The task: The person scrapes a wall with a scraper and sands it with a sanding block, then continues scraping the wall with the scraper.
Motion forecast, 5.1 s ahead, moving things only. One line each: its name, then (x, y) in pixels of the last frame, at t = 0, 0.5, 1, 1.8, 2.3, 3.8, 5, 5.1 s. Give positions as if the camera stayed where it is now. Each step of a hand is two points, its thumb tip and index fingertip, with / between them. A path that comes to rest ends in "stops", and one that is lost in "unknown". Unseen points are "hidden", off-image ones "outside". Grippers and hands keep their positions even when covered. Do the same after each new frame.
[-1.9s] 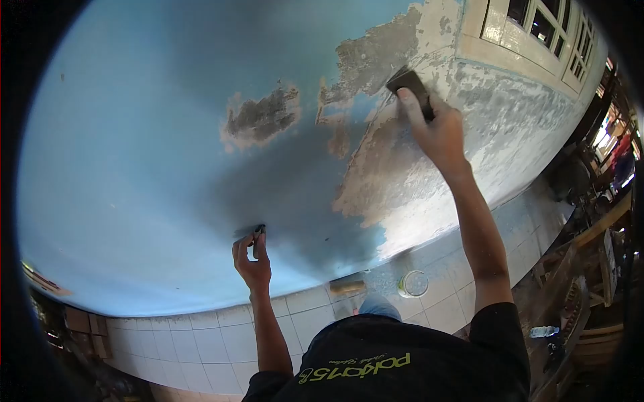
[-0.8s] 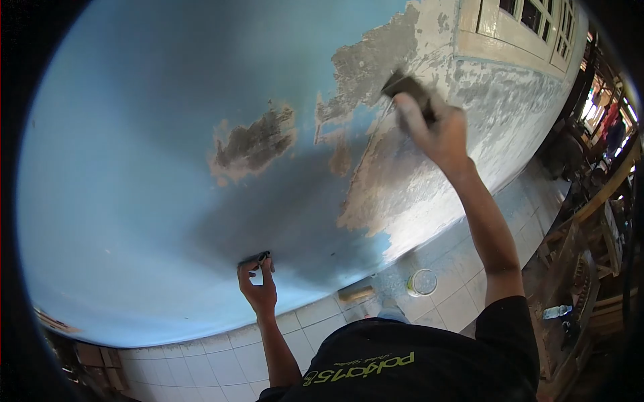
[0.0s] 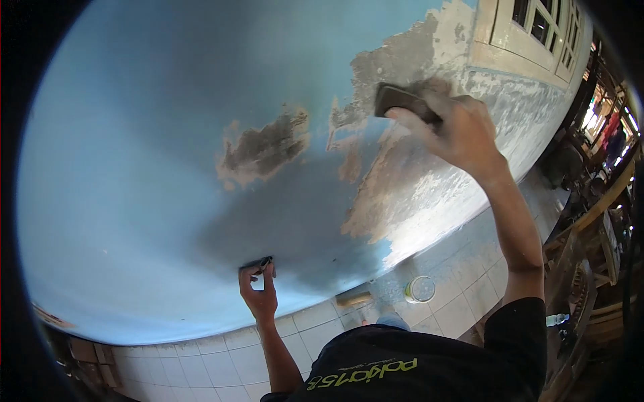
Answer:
metal paint scraper: (406, 103) (431, 92) (399, 112) (422, 106) (426, 117) (397, 117) (401, 112) (416, 98)
dark rolled sandpaper block: (258, 265) (256, 267) (257, 266) (257, 265) (264, 266) hidden (215, 118) (208, 130)
right hand: (396, 119)/(420, 109) (416, 106)/(436, 93) (391, 128)/(420, 112) (410, 118)/(436, 116) (431, 134)/(434, 130) (402, 132)/(421, 116) (412, 127)/(429, 115) (418, 119)/(432, 107)

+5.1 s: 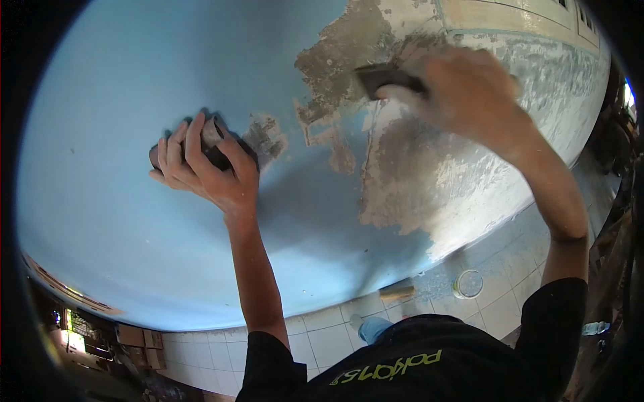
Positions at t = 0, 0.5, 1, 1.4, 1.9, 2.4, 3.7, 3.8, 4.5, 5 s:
metal paint scraper: (388, 78) (367, 96) (372, 86) (367, 95) (381, 85) (376, 89) (387, 79) (395, 77) (395, 75) (388, 86)
left hand: (217, 134)/(203, 115) (221, 133)/(204, 119) (221, 136)/(203, 119) (220, 138)/(205, 120) (221, 137)/(206, 122) (224, 146)/(208, 128) (223, 144)/(209, 132) (224, 145)/(209, 132) (221, 148)/(207, 131) (218, 149)/(207, 132)
right hand: (392, 100)/(413, 84) (373, 110)/(397, 89) (388, 101)/(410, 88) (374, 110)/(402, 91) (372, 102)/(409, 95) (367, 105)/(409, 99) (373, 98)/(410, 95) (379, 92)/(415, 94) (391, 90)/(418, 77) (395, 106)/(420, 88)

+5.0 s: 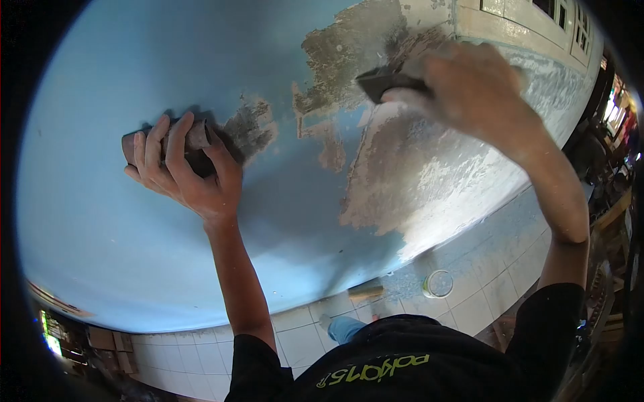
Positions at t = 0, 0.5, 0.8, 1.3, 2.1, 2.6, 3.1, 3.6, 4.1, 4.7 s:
metal paint scraper: (392, 82) (396, 93) (401, 93) (398, 95) (394, 105) (389, 94) (359, 113) (387, 89) (360, 107) (390, 203)
dark rolled sandpaper block: (169, 143) (170, 142) (170, 142) (170, 142) (170, 142) (169, 142) (169, 143) (170, 145) (171, 150) (173, 160)
left hand: (198, 135)/(188, 113) (201, 134)/(188, 113) (203, 133)/(187, 112) (207, 133)/(192, 113) (207, 133)/(191, 111) (206, 130)/(190, 108) (198, 136)/(188, 114) (204, 139)/(194, 114) (202, 140)/(190, 122) (203, 153)/(196, 136)
right hand: (399, 103)/(423, 88) (396, 106)/(418, 80) (401, 103)/(419, 83) (401, 108)/(424, 96) (387, 121)/(409, 114) (393, 109)/(414, 92) (370, 133)/(394, 115) (396, 104)/(424, 91) (369, 122)/(395, 105) (394, 213)/(399, 210)

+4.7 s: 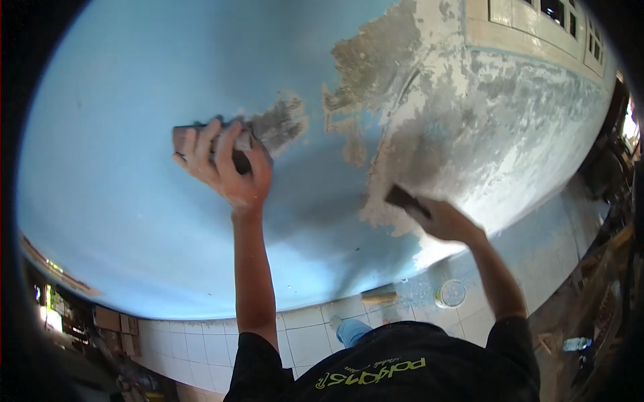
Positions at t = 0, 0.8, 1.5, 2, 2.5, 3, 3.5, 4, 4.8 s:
metal paint scraper: (406, 201) (408, 278) (379, 183) (369, 195) (370, 186) (366, 191) (366, 200) (363, 196) (361, 196)
dark rolled sandpaper block: (213, 141) (296, 263) (276, 237) stops
left hand: (241, 138)/(236, 122) (305, 264)/(300, 254) (286, 240)/(282, 230) stops
right hand: (409, 210)/(414, 208) (416, 293)/(408, 272) (384, 226)/(382, 201) (374, 228)/(371, 210) (372, 216)/(369, 197) (370, 221)/(367, 203) (367, 226)/(366, 206) (358, 222)/(374, 187) (357, 219)/(368, 185)

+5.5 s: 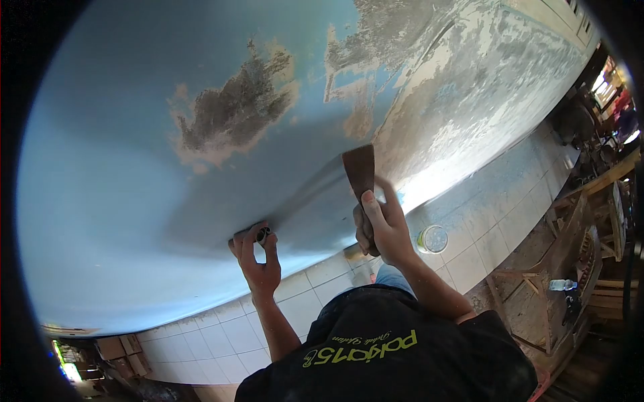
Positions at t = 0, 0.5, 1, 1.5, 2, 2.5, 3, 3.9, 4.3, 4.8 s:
metal paint scraper: (361, 179) (354, 177) (368, 170) (363, 164) (368, 165) (370, 160) (374, 146) (378, 133) (385, 112) (370, 160)
right hand: (368, 193)/(354, 182) (350, 203)/(369, 159) (372, 200)/(379, 165) (372, 195)/(373, 167) (370, 202)/(366, 182) (373, 196)/(371, 175) (380, 186)/(375, 163) (387, 175)/(381, 151) (396, 163)/(390, 135) (384, 196)/(375, 174)

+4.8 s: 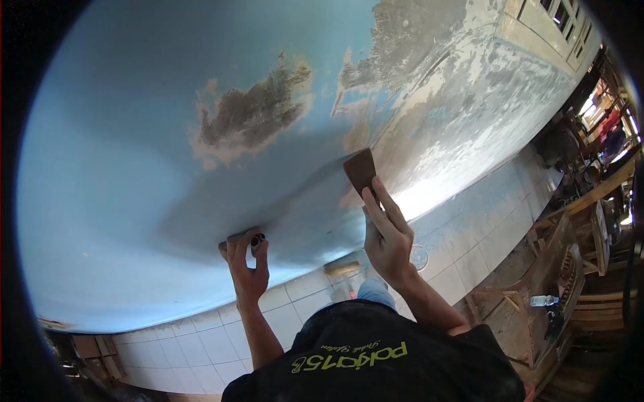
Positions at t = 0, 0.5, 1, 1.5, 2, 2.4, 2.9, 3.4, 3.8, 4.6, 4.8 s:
metal paint scraper: (362, 174) (364, 171) (364, 167) (366, 163) (367, 169) (372, 155) (367, 166) (365, 163) (369, 161) (384, 135) (375, 151)
right hand: (373, 208)/(366, 186) (370, 210)/(366, 188) (368, 206)/(364, 181) (371, 203)/(366, 177) (371, 207)/(369, 183) (375, 194)/(373, 169) (371, 203)/(367, 179) (367, 203)/(364, 179) (372, 197)/(371, 174) (384, 183)/(381, 157) (382, 190)/(377, 165)

